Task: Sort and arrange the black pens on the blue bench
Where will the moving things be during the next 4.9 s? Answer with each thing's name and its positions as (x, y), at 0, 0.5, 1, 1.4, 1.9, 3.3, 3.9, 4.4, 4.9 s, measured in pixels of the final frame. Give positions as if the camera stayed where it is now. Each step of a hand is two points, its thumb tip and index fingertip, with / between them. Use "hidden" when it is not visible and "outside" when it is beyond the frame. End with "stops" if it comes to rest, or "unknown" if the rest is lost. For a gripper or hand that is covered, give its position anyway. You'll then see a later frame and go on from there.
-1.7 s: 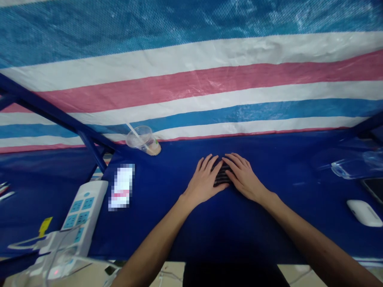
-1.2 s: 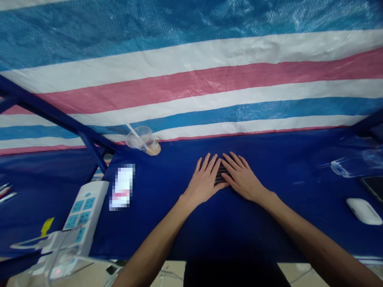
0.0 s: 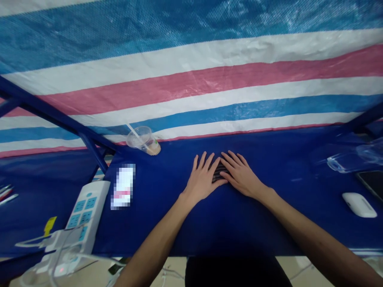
left hand: (227, 181)/(220, 159) (226, 180)/(220, 158) (226, 180)/(220, 158) (226, 181)/(219, 165) (226, 184)/(220, 166) (217, 170)/(219, 165) (215, 170)/(211, 177) (220, 173)/(215, 168) (220, 174)/(216, 171)
right hand: (221, 173)/(217, 158) (222, 173)/(218, 158) (222, 173)/(218, 158) (221, 174)/(218, 160) (225, 178)/(224, 178) (236, 164)/(231, 163) (232, 170)/(224, 168) (234, 170)/(221, 162) (229, 172)/(224, 169)

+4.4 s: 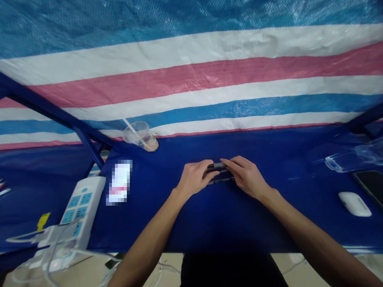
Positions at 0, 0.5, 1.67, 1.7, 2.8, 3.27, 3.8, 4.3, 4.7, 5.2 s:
left hand: (218, 171)/(213, 166) (218, 172)/(214, 168) (218, 172)/(217, 170) (218, 172)/(217, 170) (219, 173)/(218, 170) (220, 174)/(220, 170) (219, 173)/(221, 168) (220, 173)/(219, 171) (217, 170)/(215, 170) (210, 164)/(209, 162)
right hand: (231, 168)/(219, 160) (226, 170)/(222, 167) (226, 172)/(221, 169) (227, 172)/(221, 169) (227, 172)/(220, 168) (226, 172)/(220, 169) (226, 173)/(221, 170) (225, 173)/(220, 170) (227, 170)/(222, 168) (233, 163)/(228, 162)

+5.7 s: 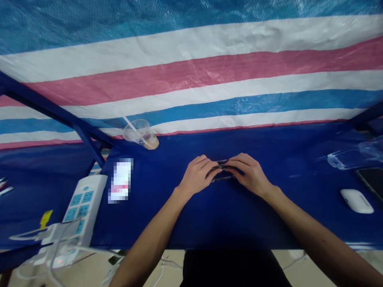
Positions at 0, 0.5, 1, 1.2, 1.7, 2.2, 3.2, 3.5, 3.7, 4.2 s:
black pen: (221, 162) (221, 162) (221, 162) (221, 162) (221, 162) (221, 161) (223, 160) (228, 158) stops
left hand: (221, 170)/(219, 168) (222, 171)/(220, 169) (217, 166)/(218, 165) (219, 167)/(220, 161) (218, 165)/(218, 163) (217, 165)/(218, 165) (212, 160)/(212, 162) stops
right hand: (228, 168)/(223, 166) (226, 170)/(221, 168) (228, 166)/(224, 165) (228, 166)/(224, 165) (228, 166)/(225, 165) (227, 165)/(227, 166) (238, 152)/(233, 154) (246, 145)/(233, 155) (246, 145)/(240, 158) (248, 144)/(235, 157)

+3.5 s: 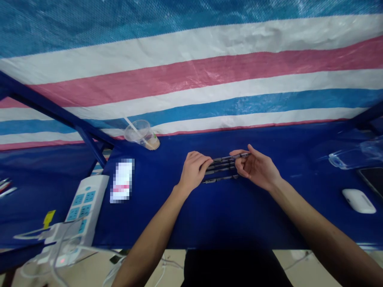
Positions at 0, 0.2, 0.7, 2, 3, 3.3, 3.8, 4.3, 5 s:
black pen: (229, 158) (228, 159) (229, 157) (215, 147) stops
left hand: (212, 160)/(213, 163) (213, 161)/(213, 163) (213, 160)/(213, 161) (221, 186)/(224, 167) (200, 155)/(205, 152) (207, 158)/(212, 150) (205, 157)/(198, 135) (206, 156)/(205, 139) (209, 162)/(216, 156)
right hand: (247, 145)/(233, 155) (247, 145)/(241, 158) (249, 144)/(235, 157) (227, 152)/(224, 150) (218, 183)/(222, 181) (218, 185)/(221, 185) (220, 182)/(219, 181) (219, 183)/(217, 181) (234, 165)/(228, 165)

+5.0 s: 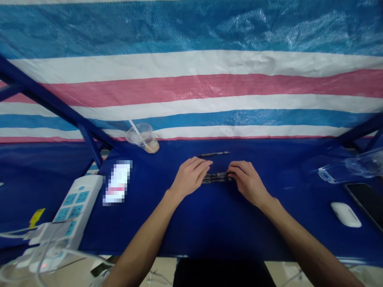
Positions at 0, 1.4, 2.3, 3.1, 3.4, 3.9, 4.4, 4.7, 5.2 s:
left hand: (208, 169)/(214, 163) (211, 169)/(211, 169) (214, 174)/(217, 168) (216, 175)/(217, 168) (216, 175)/(218, 165) (215, 174)/(217, 168) (212, 171)/(212, 173) (206, 165)/(207, 164) (214, 172)/(212, 170)
right hand: (232, 173)/(226, 172) (221, 171)/(217, 168) (225, 173)/(220, 169) (224, 174)/(218, 170) (225, 174)/(218, 170) (224, 174)/(217, 169) (225, 174)/(217, 171) (230, 168)/(225, 165) (225, 174)/(220, 170)

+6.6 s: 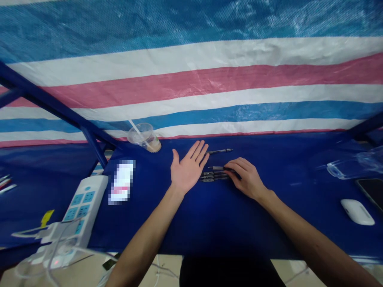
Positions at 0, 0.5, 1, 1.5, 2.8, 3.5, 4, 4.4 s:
black pen: (223, 168) (224, 166) (223, 167) (223, 168) (221, 168) (221, 167) (228, 160) (228, 160)
left hand: (177, 146)/(200, 141) (194, 150)/(218, 151) (221, 169)/(221, 165) (219, 170)/(218, 167) (217, 168)/(217, 167) (215, 167)/(215, 169) (210, 162)/(211, 161) (212, 163)/(213, 163)
right hand: (227, 171)/(224, 168) (229, 168)/(226, 166) (230, 169)/(226, 167) (229, 171)/(225, 168) (228, 170)/(226, 168) (227, 168)/(230, 167) (251, 146)/(237, 158) (250, 148)/(242, 160)

